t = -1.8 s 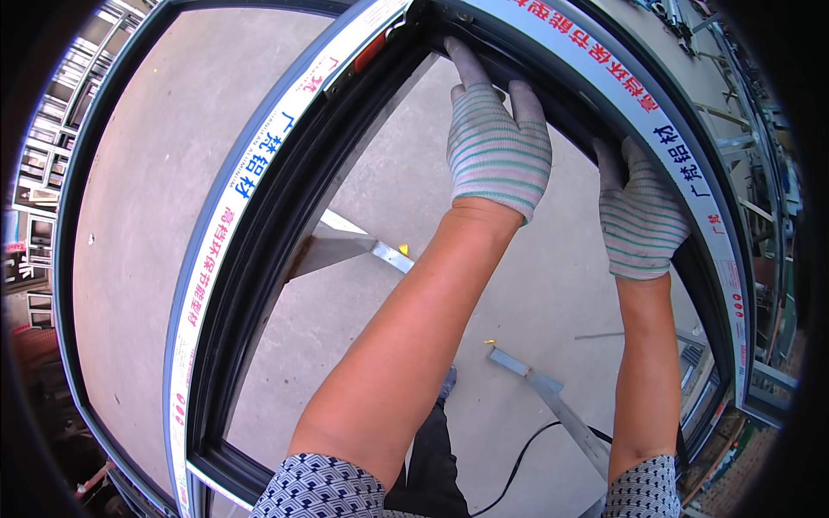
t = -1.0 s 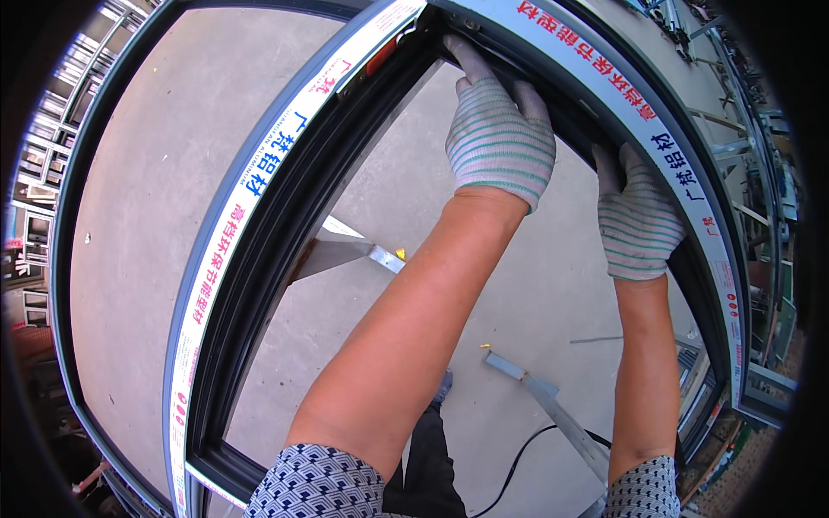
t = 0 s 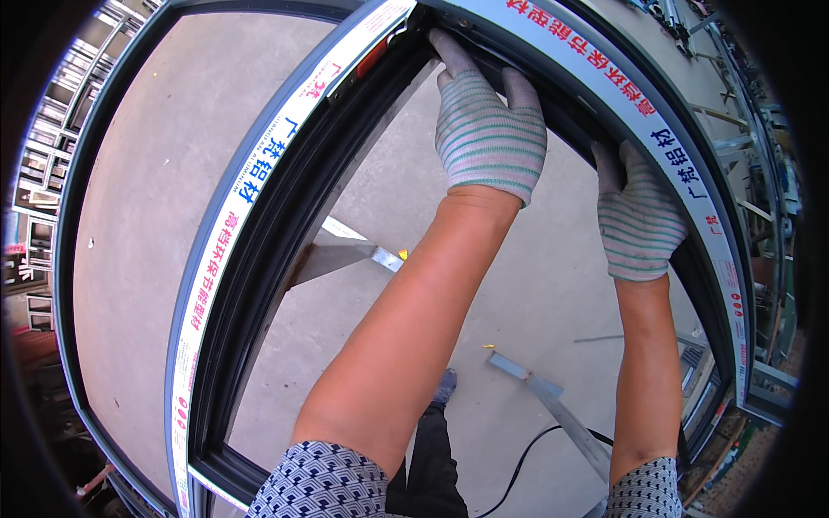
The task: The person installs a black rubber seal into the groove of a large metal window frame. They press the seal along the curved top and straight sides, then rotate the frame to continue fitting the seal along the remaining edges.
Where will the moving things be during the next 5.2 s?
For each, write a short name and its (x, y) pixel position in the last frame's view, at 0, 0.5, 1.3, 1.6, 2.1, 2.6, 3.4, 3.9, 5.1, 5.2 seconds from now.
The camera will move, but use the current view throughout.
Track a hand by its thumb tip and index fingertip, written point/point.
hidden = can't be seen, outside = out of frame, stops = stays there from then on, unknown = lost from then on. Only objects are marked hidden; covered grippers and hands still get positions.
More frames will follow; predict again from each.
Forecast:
black rubber seal strip: (575, 127) (572, 126) (571, 121) (568, 118) (569, 121) (564, 121) (581, 130) (598, 134) (648, 209) (650, 207)
left hand: (507, 79)/(430, 40) (508, 74)/(435, 28) (508, 66)/(441, 30) (496, 64)/(444, 49) (491, 37)/(488, 58) (490, 52)/(445, 33) (529, 59)/(503, 65) (557, 76)/(561, 99) (511, 49)/(519, 70) (511, 50)/(518, 70)
right hand: (604, 146)/(625, 139) (605, 145)/(626, 137) (604, 144)/(621, 136) (607, 143)/(623, 140) (605, 148)/(619, 144) (603, 146)/(620, 148) (610, 147)/(626, 141) (609, 146)/(622, 138) (663, 255)/(678, 249) (672, 247)/(685, 238)

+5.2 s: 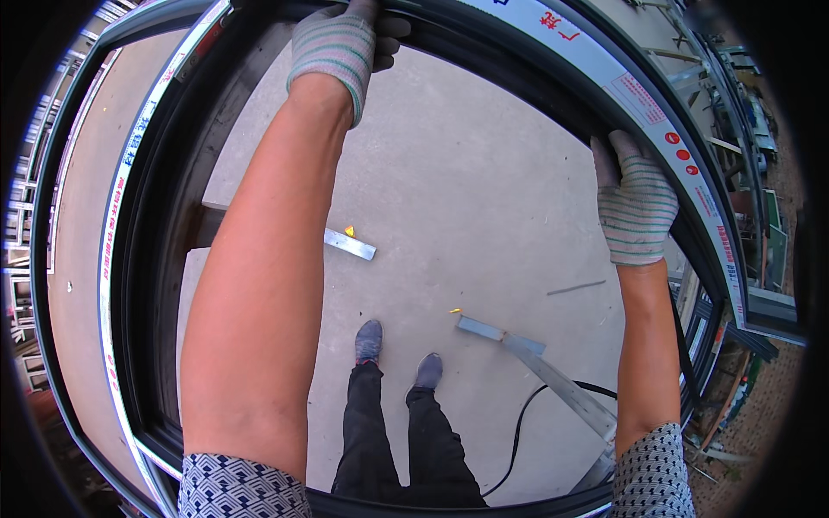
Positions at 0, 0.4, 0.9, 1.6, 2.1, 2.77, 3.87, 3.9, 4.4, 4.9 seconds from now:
black rubber seal strip: (557, 101) (559, 101) (565, 108) (569, 109) (562, 108) (556, 105) (547, 101) (549, 101) (568, 117) (596, 144)
left hand: outside/(379, 10) outside/(388, 18) (453, 19)/(466, 44) (488, 24)/(496, 69) (482, 27)/(493, 55) outside/(422, 27) (387, 11)/(390, 39) (410, 20)/(406, 48) (523, 58)/(528, 78) (505, 50)/(514, 79)
right hand: (604, 147)/(617, 132) (602, 140)/(614, 126) (598, 138)/(611, 126) (595, 136)/(608, 125) (593, 137)/(607, 127) (591, 136)/(605, 126) (591, 138)/(606, 127) (591, 137)/(606, 126) (586, 138)/(601, 124) (611, 180)/(626, 170)

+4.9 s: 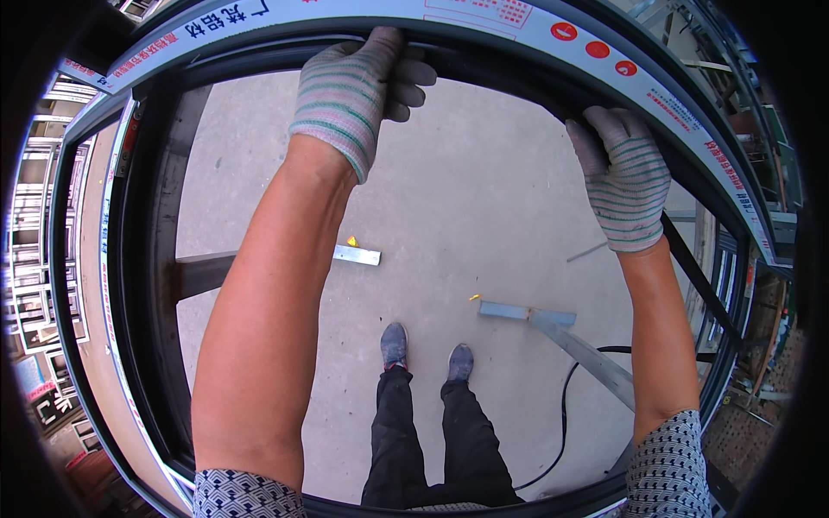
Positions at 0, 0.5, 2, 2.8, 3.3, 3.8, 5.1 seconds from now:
left hand: (386, 25)/(413, 52) (370, 32)/(406, 55) (374, 30)/(410, 54) (423, 37)/(441, 53) (397, 31)/(421, 49) (367, 26)/(392, 44) (434, 32)/(459, 52)
right hand: (575, 128)/(589, 111) (581, 118)/(590, 95) (578, 129)/(586, 114) (580, 129)/(585, 113) (584, 121)/(591, 105) (580, 119)/(588, 98) (581, 116)/(588, 92)

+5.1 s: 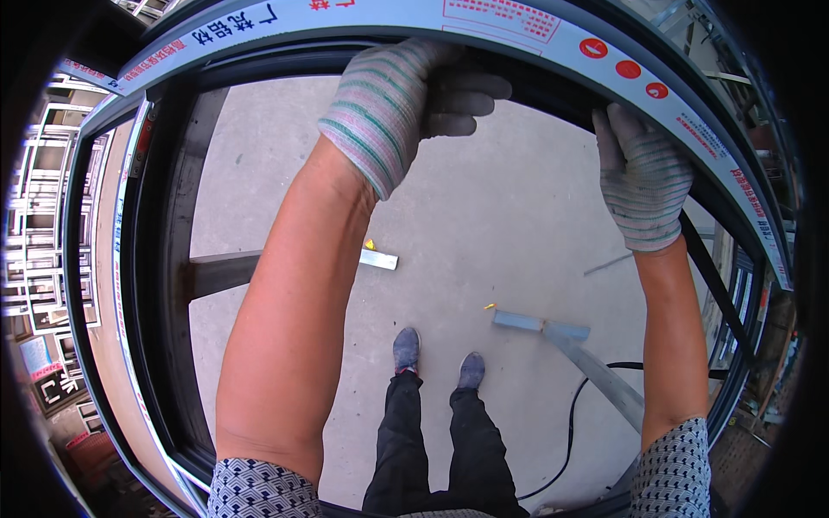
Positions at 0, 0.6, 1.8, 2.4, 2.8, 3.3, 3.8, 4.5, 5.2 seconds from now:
black rubber seal strip: (563, 98) (557, 98) (550, 93) (556, 92) (557, 93) (569, 100) (653, 150) (660, 154) (656, 147)
left hand: (452, 39)/(478, 60) (387, 53)/(408, 62) (399, 66)/(335, 59) (342, 65)/(294, 74) (407, 64)/(352, 55) (406, 58)/(344, 49) (407, 59)/(352, 47) (550, 95)/(497, 106) (567, 100)/(525, 55)
right hand: (602, 129)/(610, 104) (597, 124)/(606, 101) (606, 126)/(615, 104) (603, 126)/(611, 104) (600, 121)/(608, 101) (605, 134)/(622, 115) (689, 182)/(699, 173) (681, 176)/(691, 169) (676, 168)/(685, 153)

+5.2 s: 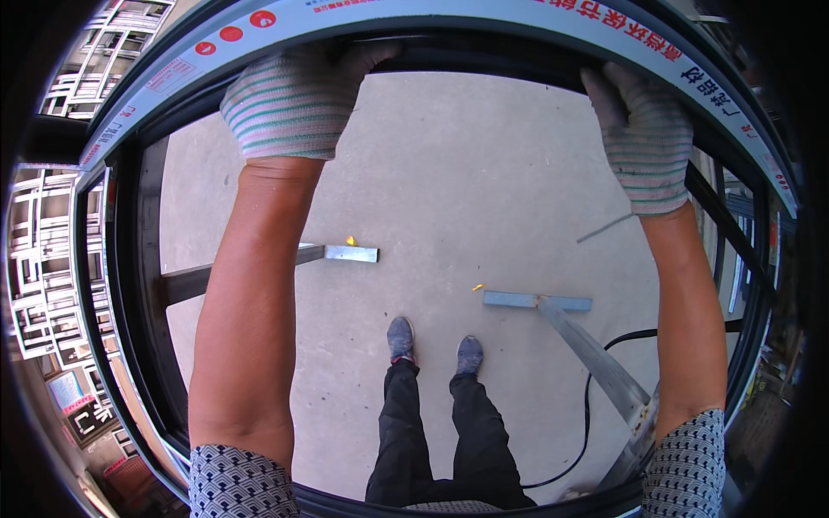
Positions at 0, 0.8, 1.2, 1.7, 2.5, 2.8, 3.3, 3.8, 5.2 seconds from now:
black rubber seal strip: (544, 65) (538, 64) (537, 61) (520, 57) (479, 50) (480, 49) (491, 54) (549, 60) (694, 125)
left hand: (400, 55)/(352, 32) (350, 56)/(301, 59) (299, 62)/(270, 88) (278, 81)/(267, 108) (223, 75)/(231, 76) (202, 82)/(218, 90) (236, 65)/(254, 66) (355, 32)/(383, 39) (509, 33)/(514, 46)
right hand: (596, 87)/(601, 64) (577, 78)/(591, 63) (586, 80)/(599, 66) (597, 82)/(600, 63) (618, 87)/(618, 68) (623, 89)/(624, 70) (627, 92)/(636, 74) (604, 84)/(616, 74) (721, 160)/(729, 152)

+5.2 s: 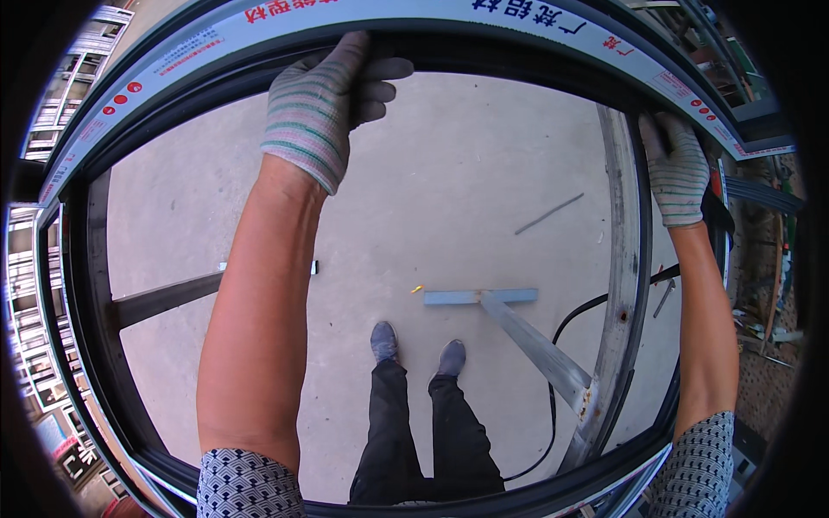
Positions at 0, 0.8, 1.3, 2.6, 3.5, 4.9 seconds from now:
black rubber seal strip: (596, 85) (585, 86) (581, 87) (583, 87) (592, 96) (566, 81)
left hand: (362, 35)/(378, 45) (399, 40)/(414, 43) (401, 31)/(423, 37) (441, 40)/(449, 43) (367, 40)/(377, 45) (279, 68)/(331, 47)
right hand: (646, 123)/(656, 114) (633, 124)/(642, 109) (630, 127)/(637, 111) (625, 128)/(628, 104) (614, 121)/(626, 115) (619, 125)/(629, 113)

